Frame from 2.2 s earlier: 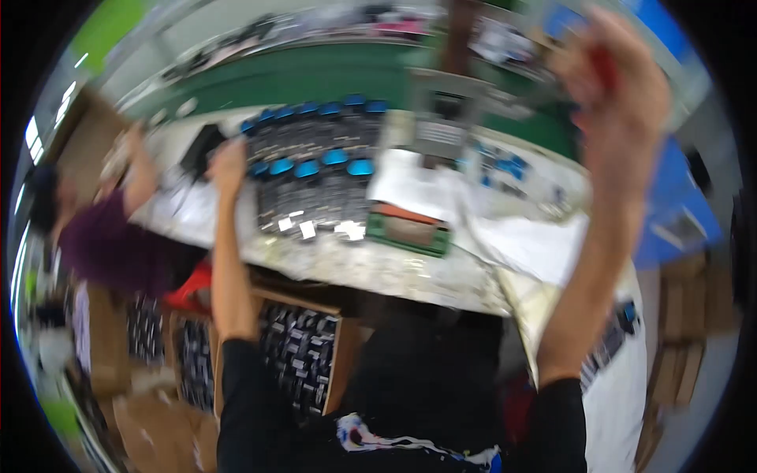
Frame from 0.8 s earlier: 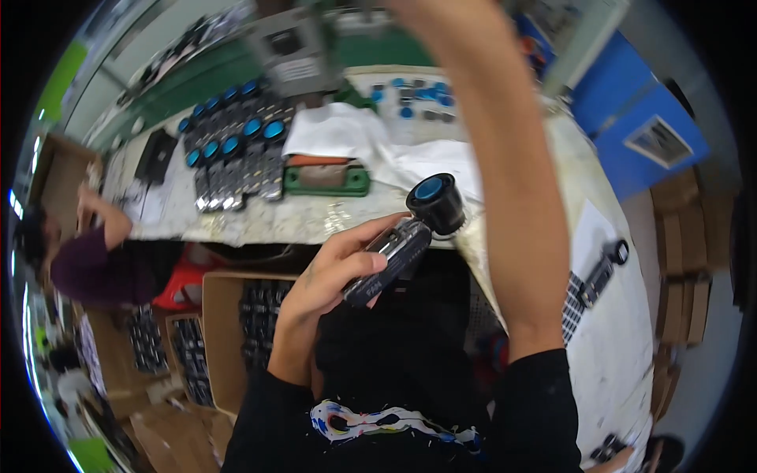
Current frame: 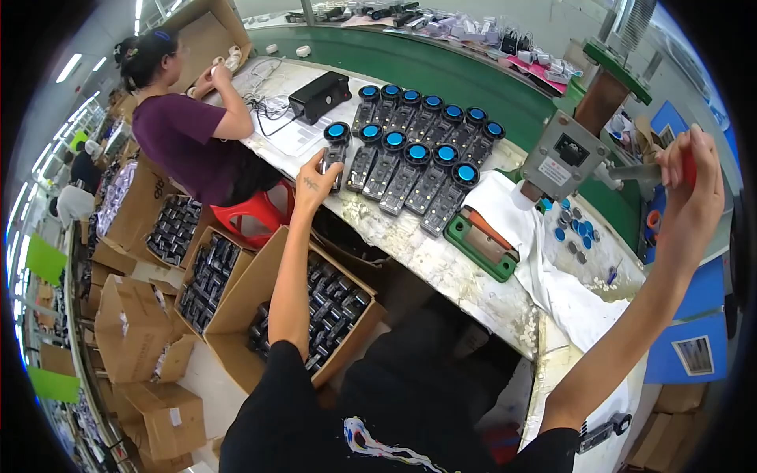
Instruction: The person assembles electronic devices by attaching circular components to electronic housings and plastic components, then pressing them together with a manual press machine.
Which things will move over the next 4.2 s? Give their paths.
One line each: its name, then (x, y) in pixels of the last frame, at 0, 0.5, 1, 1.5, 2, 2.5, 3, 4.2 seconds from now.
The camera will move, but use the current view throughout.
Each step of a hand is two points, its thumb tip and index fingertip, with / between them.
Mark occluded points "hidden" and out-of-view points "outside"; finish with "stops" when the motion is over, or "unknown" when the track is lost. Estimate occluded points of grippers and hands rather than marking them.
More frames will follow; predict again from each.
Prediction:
press lever with red knob: (656, 171) (637, 158) outside hidden hidden hidden (605, 148) (605, 148)
black round-headed device housing: (604, 433) (604, 433) (604, 433) (573, 358) (495, 235) (501, 257) (501, 260) (494, 246)
blue circular cap: hidden hidden hidden (562, 237) (562, 237) (562, 237) (552, 227) (514, 226)
left hand: (342, 167)/(328, 154) (343, 158)/(322, 140) (580, 439)/(605, 405) (562, 395)/(587, 365) (479, 262)/(482, 220) (478, 280)/(487, 239) (481, 287)/(490, 242) (485, 277)/(490, 233)
right hand: (691, 136)/(674, 143) (689, 132)/(672, 135) (606, 49)/(606, 55) (678, 109)/(655, 128) unknown

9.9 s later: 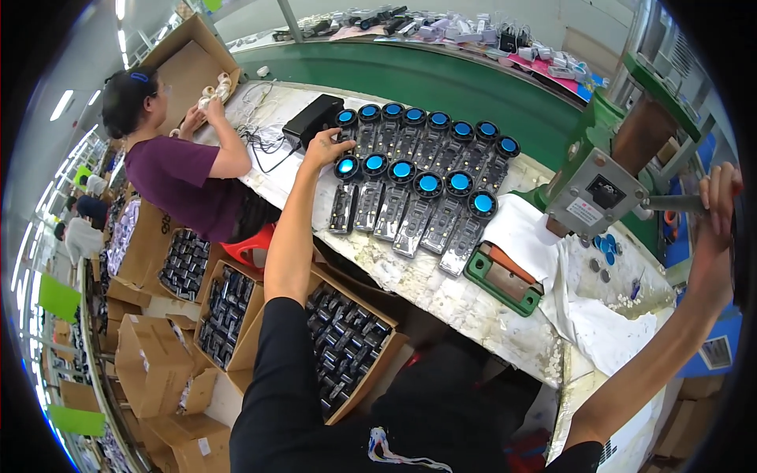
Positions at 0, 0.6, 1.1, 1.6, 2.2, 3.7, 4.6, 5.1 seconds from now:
press lever with red knob: (686, 203) (693, 207) (676, 90) (668, 106) (656, 125) stops
black round-headed device housing: hidden hidden outside outside (620, 406) (619, 389) stops
black round-headed device housing: hidden hidden outside outside (625, 419) (618, 405) stops
blue circular cap: hidden hidden hidden hidden hidden (588, 250) (600, 413) (614, 415)
left hand: (355, 146)/(337, 132) (356, 189)/(334, 167) (527, 368)/(542, 360) outside (581, 421)/(604, 400) (580, 260)/(591, 242) (576, 403)/(586, 387) (570, 415)/(581, 403)

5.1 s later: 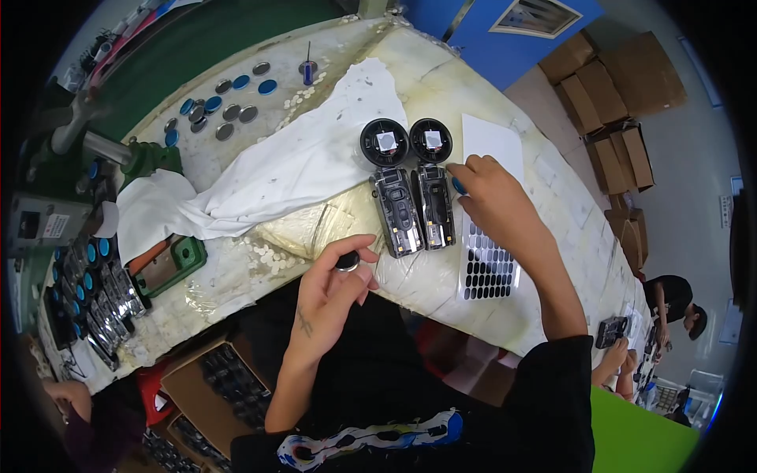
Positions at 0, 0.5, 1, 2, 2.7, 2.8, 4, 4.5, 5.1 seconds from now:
black round-headed device housing: (434, 186) (434, 186) (416, 174) (436, 179) (433, 188) stops
blue circular cap: (458, 186) (463, 185) (468, 130) (435, 140) (430, 139) (435, 140) (435, 140) (435, 140) hidden
blue circular cap: (347, 260) hidden hidden hidden hidden (387, 229) (414, 141) (394, 140) (393, 139)
left hand: (366, 271)/(371, 240) (439, 263)/(458, 240) (427, 238)/(450, 223) (448, 254)/(465, 239) (408, 211)/(435, 192) (377, 208)/(408, 186) (398, 260)/(391, 215) (422, 262)/(422, 221) (425, 256)/(424, 214)
right hand: (465, 198)/(458, 180) (472, 200)/(463, 178) (471, 145)/(471, 126) (441, 153)/(440, 133) (437, 155)/(432, 134) (437, 160)/(434, 130) (425, 164)/(425, 135) (407, 150)/(406, 131) (399, 149)/(406, 135)

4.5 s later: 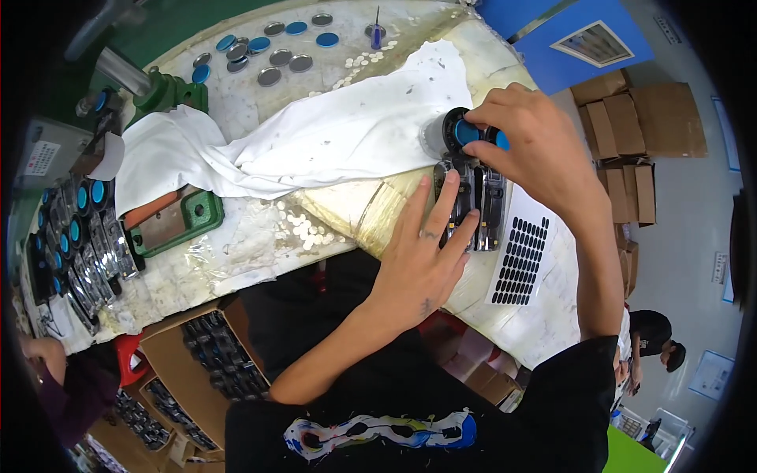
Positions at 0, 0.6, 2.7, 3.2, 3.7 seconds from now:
black round-headed device housing: (455, 171) (455, 170) (161, 181) (153, 185) (66, 172)
blue circular cap: (467, 131) (465, 130) hidden hidden (42, 165)
left hand: (461, 258)/(473, 219) (463, 253)/(474, 212) (189, 237)/(169, 197) (184, 246)/(161, 208) (73, 212)/(61, 179)

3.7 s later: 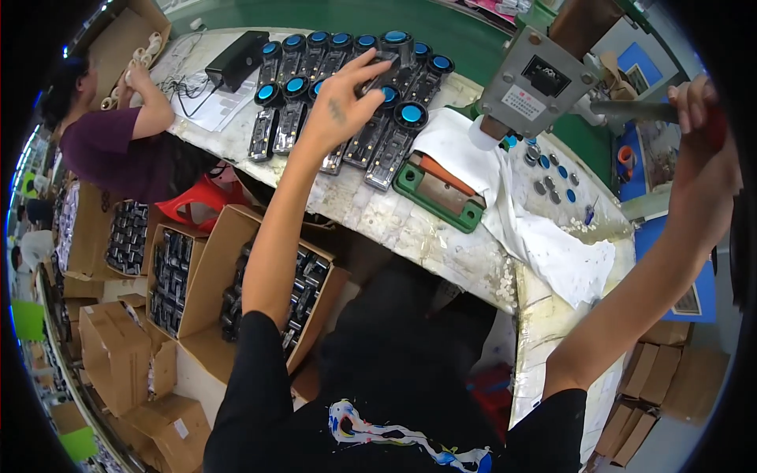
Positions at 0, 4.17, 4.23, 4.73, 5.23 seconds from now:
press lever with red knob: (656, 112) (641, 100) (641, 99) (624, 96) (592, 45)
black round-headed device housing: (388, 65) (429, 64) stops
black round-headed device housing: hidden (379, 95) (357, 55) (374, 48) hidden
blue circular cap: hidden (394, 67) (372, 28) (386, 29) hidden
blue circular cap: (395, 37) (436, 34) (436, 34) (436, 34) hidden
left hand: (378, 95)/(387, 64) (355, 130)/(381, 98) (354, 90)/(369, 64) (379, 57)/(378, 48) (447, 189)/(456, 178)

